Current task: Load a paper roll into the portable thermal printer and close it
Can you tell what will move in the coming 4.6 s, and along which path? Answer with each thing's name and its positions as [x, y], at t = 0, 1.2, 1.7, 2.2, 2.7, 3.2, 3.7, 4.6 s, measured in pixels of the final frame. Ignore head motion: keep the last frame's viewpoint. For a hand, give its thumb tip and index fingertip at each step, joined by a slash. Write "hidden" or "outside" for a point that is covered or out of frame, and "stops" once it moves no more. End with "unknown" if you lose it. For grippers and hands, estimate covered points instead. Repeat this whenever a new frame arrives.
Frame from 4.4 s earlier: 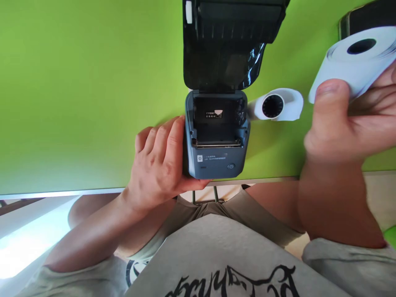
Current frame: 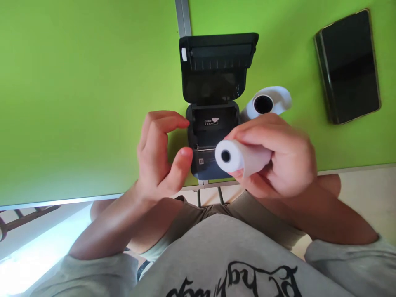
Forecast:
black portable thermal printer: [213, 136] [202, 137] [211, 138] [210, 137] [211, 135] [213, 136] stops
thick white paper roll: [243, 157] [207, 135] [214, 143] [215, 160] stops
left hand: [189, 155]/[188, 130] [189, 154]/[188, 119] [211, 167]/[189, 119] [212, 165]/[175, 94] [206, 160]/[199, 110] [202, 150]/[199, 110] [201, 159]/[189, 109] [217, 188]/[184, 126]
right hand: [227, 171]/[229, 150] [212, 138]/[221, 146] [251, 92]/[254, 49] [325, 61]/[259, 81] [217, 136]/[232, 96] [218, 134]/[223, 102] [218, 134]/[228, 102] [220, 131]/[223, 114]

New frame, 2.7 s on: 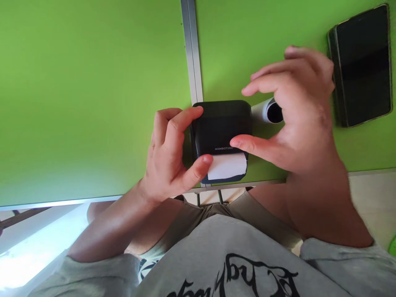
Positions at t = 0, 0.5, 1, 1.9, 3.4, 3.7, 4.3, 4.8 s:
left hand: [214, 165]/[209, 111] [210, 154]/[209, 111] [208, 163]/[198, 110] [223, 192]/[189, 127] [220, 185]/[200, 132] [222, 192]/[201, 133] [225, 188]/[198, 131] [225, 185]/[198, 128]
right hand: [226, 139]/[243, 96] [226, 136]/[232, 102] [226, 136]/[238, 101] [229, 133]/[232, 115] [225, 140]/[232, 98] [222, 146]/[235, 89] [237, 130]/[253, 96] [242, 110]/[231, 110]

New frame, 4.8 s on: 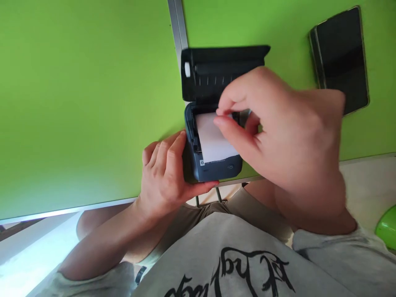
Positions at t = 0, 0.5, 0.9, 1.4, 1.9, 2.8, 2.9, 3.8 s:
thick white paper roll: [213, 136] [208, 143] [208, 143] [256, 102] [314, 51] [280, 62] stops
thin white paper roll with wide black core: [260, 111] [260, 111] [260, 111] [260, 111] [260, 111] [260, 111] [260, 111] [267, 106]
right hand: [227, 110]/[219, 110] [215, 117]/[212, 123] [208, 128]/[210, 129] unknown

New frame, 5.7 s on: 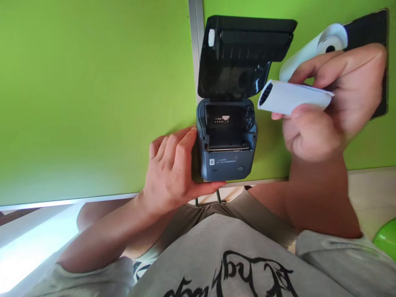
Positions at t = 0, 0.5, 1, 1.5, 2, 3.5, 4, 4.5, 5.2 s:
thin white paper roll with wide black core: [292, 97] [284, 108] [281, 102] [268, 110] [240, 121] [229, 139] [230, 141] [232, 161] [230, 162]
left hand: [228, 187]/[201, 129] [228, 187]/[201, 128] [229, 189]/[201, 128] [228, 188]/[201, 126] [228, 187]/[203, 129] [221, 185]/[222, 154] [220, 183]/[221, 161] [222, 185]/[215, 158] [222, 181]/[212, 138]
right hand: [289, 110]/[302, 89] [274, 122]/[274, 105] [278, 127]/[289, 114] [261, 131]/[253, 96] [240, 133]/[247, 126] [265, 119]/[277, 86] unknown

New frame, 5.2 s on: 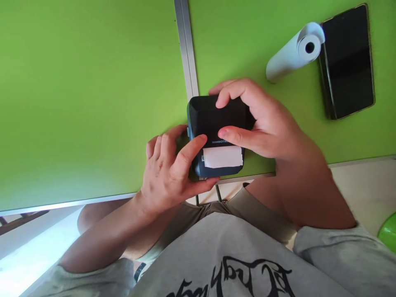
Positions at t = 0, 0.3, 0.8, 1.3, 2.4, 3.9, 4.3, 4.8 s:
left hand: [217, 177]/[204, 134] [219, 178]/[196, 130] [222, 181]/[194, 128] [218, 179]/[196, 125] [222, 184]/[193, 122] unknown
right hand: [217, 136]/[215, 112] [218, 137]/[215, 112] [249, 92]/[233, 95] [245, 94]/[233, 98] [243, 111]/[227, 77] [245, 107]/[231, 74] [243, 110]/[229, 77] [238, 116]/[225, 75]

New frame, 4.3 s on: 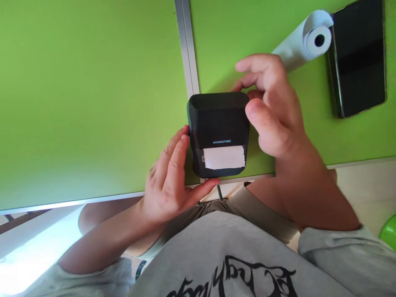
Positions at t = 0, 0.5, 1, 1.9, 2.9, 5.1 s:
thick white paper roll: [303, 42] [303, 42] [303, 42] [303, 42] [303, 42] [307, 58]
thin white paper roll with wide black core: [224, 158] [224, 158] [224, 158] [224, 158] hidden [269, 93]
left hand: [219, 183]/[193, 134] [216, 177]/[194, 132] [215, 176]/[190, 131] [218, 176]/[190, 125] [218, 175]/[190, 122] [218, 174]/[191, 122]
right hand: [245, 109]/[230, 73] [239, 115]/[226, 71] [234, 139]/[225, 70] [260, 79]/[273, 92] unknown

